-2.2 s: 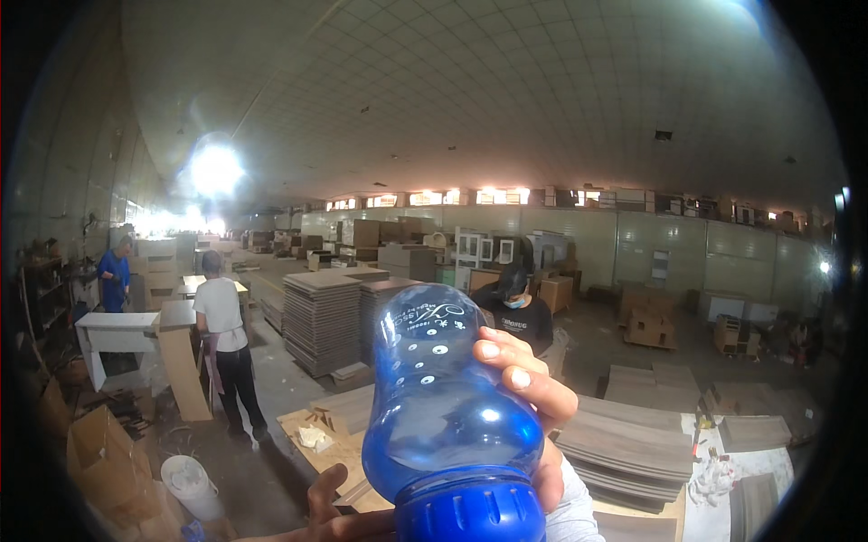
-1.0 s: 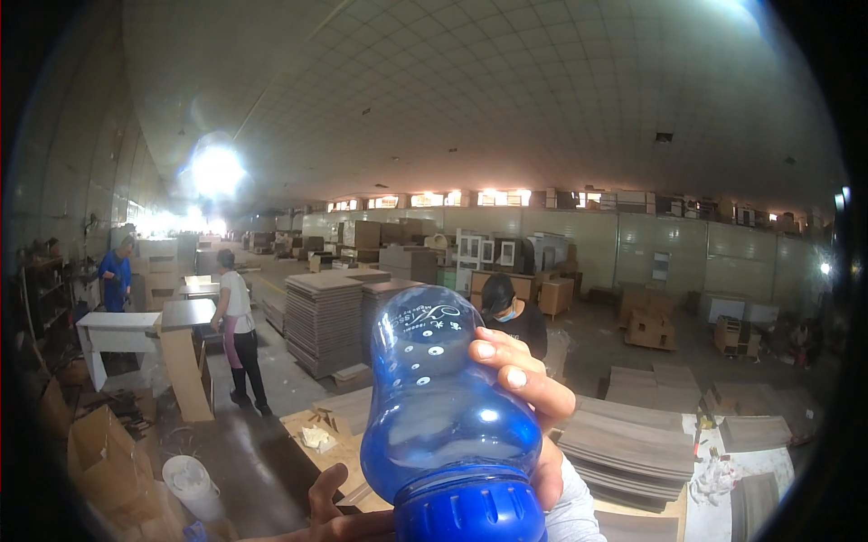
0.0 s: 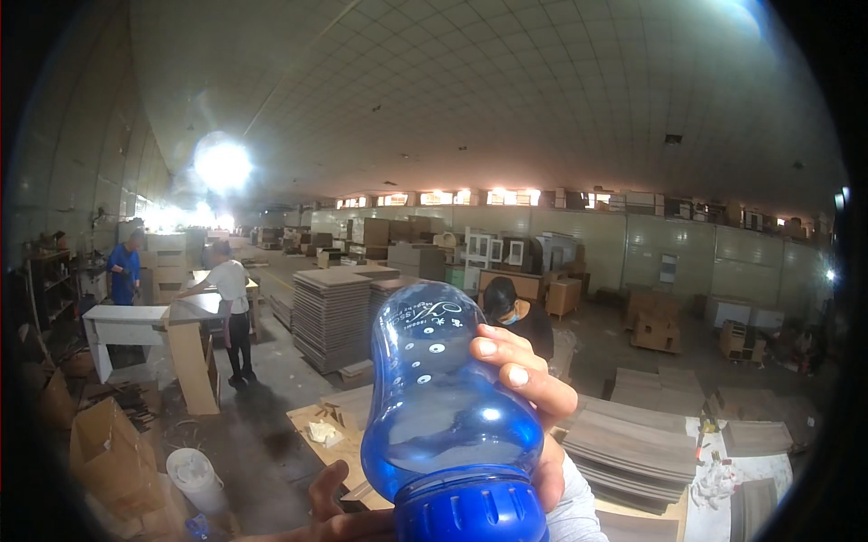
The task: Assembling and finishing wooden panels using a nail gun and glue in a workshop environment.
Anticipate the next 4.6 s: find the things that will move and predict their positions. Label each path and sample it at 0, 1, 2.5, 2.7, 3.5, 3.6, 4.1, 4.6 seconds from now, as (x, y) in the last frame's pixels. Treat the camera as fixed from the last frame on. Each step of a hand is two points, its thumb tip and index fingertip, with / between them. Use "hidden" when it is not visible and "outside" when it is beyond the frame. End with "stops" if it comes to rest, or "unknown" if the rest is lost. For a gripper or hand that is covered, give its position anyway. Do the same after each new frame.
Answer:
blue plastic water bottle: hidden hidden (433, 413) (424, 426) outside outside outside outside

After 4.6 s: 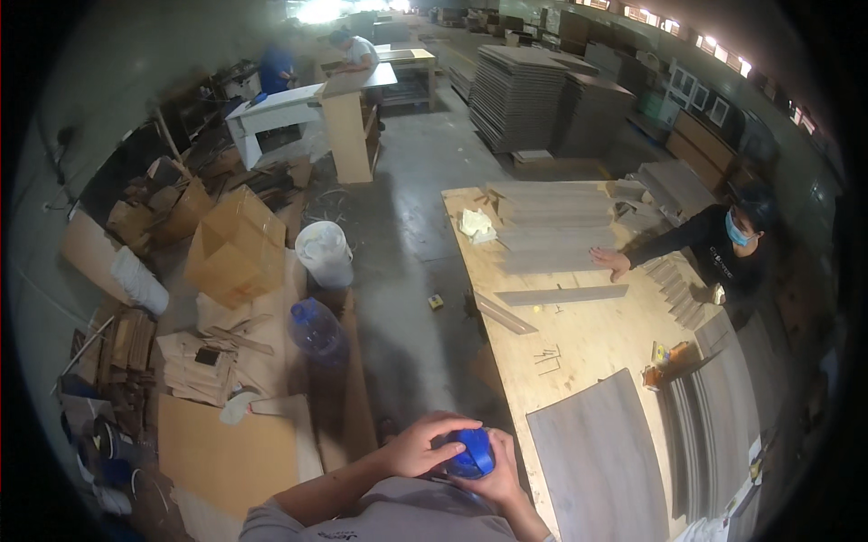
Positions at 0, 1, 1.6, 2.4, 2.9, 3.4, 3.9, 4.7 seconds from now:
blue plastic water bottle: (469, 454) (473, 449) (470, 441) (454, 422) (403, 378) (330, 384) (325, 381) hidden
left hand: (463, 449)/(475, 430) (464, 442)/(478, 424) (465, 436)/(478, 420) (453, 411)/(441, 402) (402, 379)/(394, 365) (331, 385)/(318, 390) (338, 393)/(334, 398) (488, 302)/(490, 299)
right hand: (451, 483)/(489, 429) (453, 474)/(490, 423) (456, 466)/(492, 413) (442, 445)/(464, 400) (410, 412)/(419, 369) (459, 428)/(472, 421) (446, 411)/(463, 408) (540, 349)/(548, 345)

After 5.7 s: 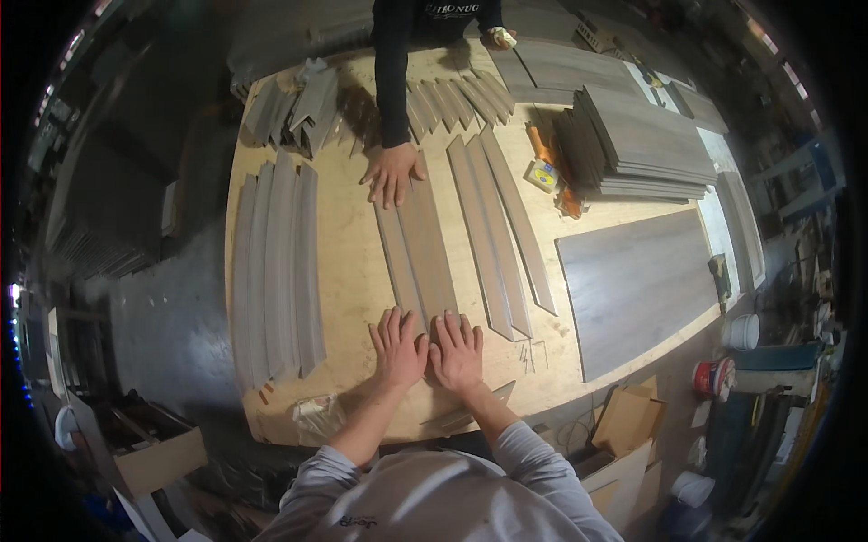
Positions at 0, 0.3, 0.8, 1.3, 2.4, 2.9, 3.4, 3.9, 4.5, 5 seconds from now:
long mitred wooden strip: (400, 264) (413, 262) (415, 256) (424, 259) stops
long mitred wooden strip: (425, 260) (440, 258) (440, 250) stops
long mitred wooden strip: (438, 253) (456, 252) (463, 242) stops
left hand: (423, 340)/(406, 312) (442, 329)/(425, 298) (444, 326)/(425, 294) (418, 343)/(401, 317) (496, 410)/(506, 384) (456, 240)/(448, 218) (428, 108)/(405, 91) (438, 237)/(435, 231) (339, 443)/(333, 449) (331, 436)/(322, 435)
right hand: (435, 346)/(443, 317) (447, 338)/(464, 307) (453, 337)/(466, 307) (502, 341)/(516, 319) (590, 374)/(585, 367) (563, 312)/(560, 303) (538, 287)/(535, 279) (538, 283)/(533, 275) (424, 322)/(419, 313) (408, 392)/(400, 351)

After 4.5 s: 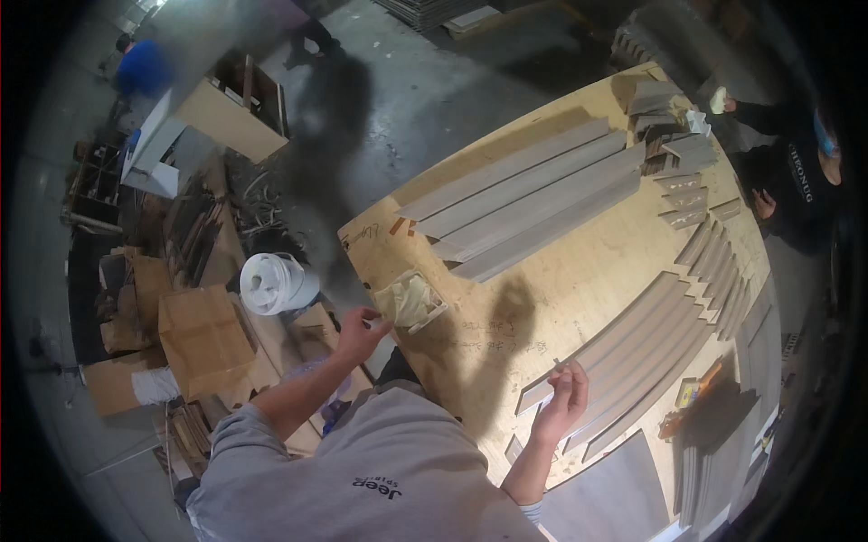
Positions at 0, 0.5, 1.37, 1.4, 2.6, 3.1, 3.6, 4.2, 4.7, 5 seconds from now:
cream plastic glue bag: (410, 301) (435, 327) (593, 429) (592, 426) (619, 461) (618, 453) (686, 393) (709, 350) (698, 368) (678, 395)
left hand: (388, 324)/(375, 317) (426, 345)/(423, 337) (581, 433)/(594, 430) (581, 432)/(595, 428) (686, 304)/(686, 301) (677, 298)/(676, 295) (604, 260)/(614, 249) (608, 265)/(618, 253) stops
right hand: (568, 375)/(569, 362) (498, 389)/(529, 360) (591, 438)/(591, 404) (589, 432)/(588, 402) (614, 475)/(628, 449) (616, 466)/(626, 445) (694, 393)/(689, 387) (713, 341)/(716, 349) (702, 361)/(703, 368) (680, 386)/(682, 392)

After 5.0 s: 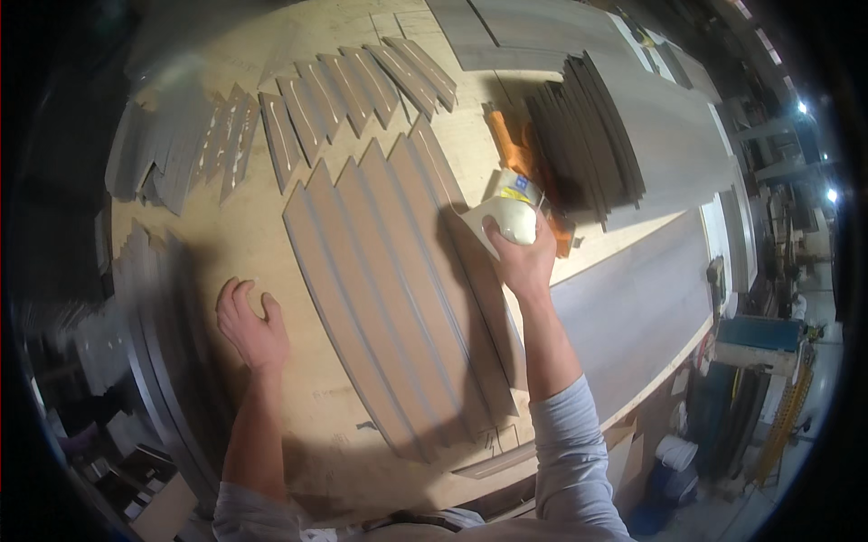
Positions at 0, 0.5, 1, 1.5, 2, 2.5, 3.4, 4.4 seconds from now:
cream plastic glue bag: (505, 222) (548, 338) (560, 396) (602, 371) (464, 159) (458, 171) (537, 382) (466, 206)
right hand: (487, 222)/(506, 209) (529, 339)/(547, 323) (543, 397)/(561, 382) (639, 360)/(600, 321) (449, 152)/(459, 151) (440, 166)/(459, 160) (521, 382)/(539, 365) (463, 196)/(470, 190)

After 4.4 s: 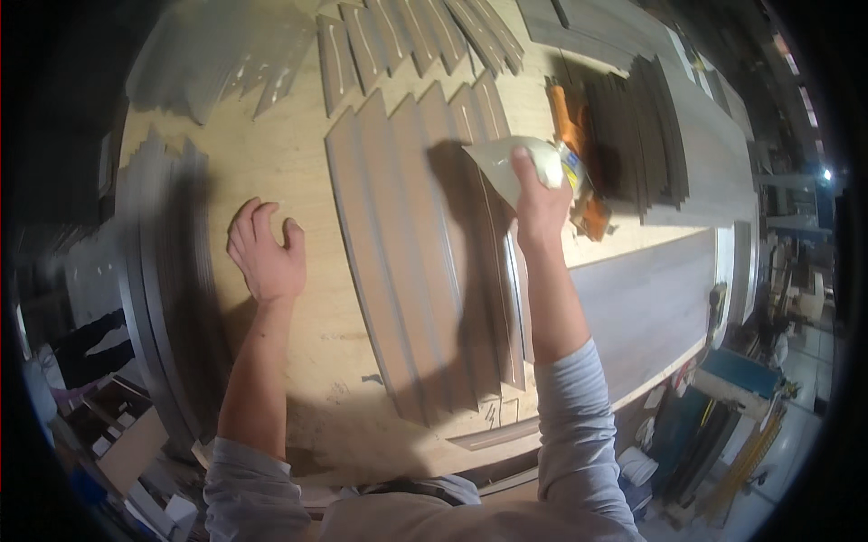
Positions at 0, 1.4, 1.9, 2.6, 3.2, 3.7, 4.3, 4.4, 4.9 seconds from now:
cream plastic glue bag: (521, 165) (529, 352) (537, 398) (457, 121) (478, 193) (502, 363) (544, 375) (545, 321) (419, 111)
right hand: (523, 154)/(525, 151) (513, 349)/(529, 336) (527, 395)/(543, 380) (440, 113)/(457, 112) (459, 181)/(480, 179) (488, 361)/(507, 346) (549, 376)/(550, 341) (554, 319)/(549, 287) (403, 101)/(423, 104)

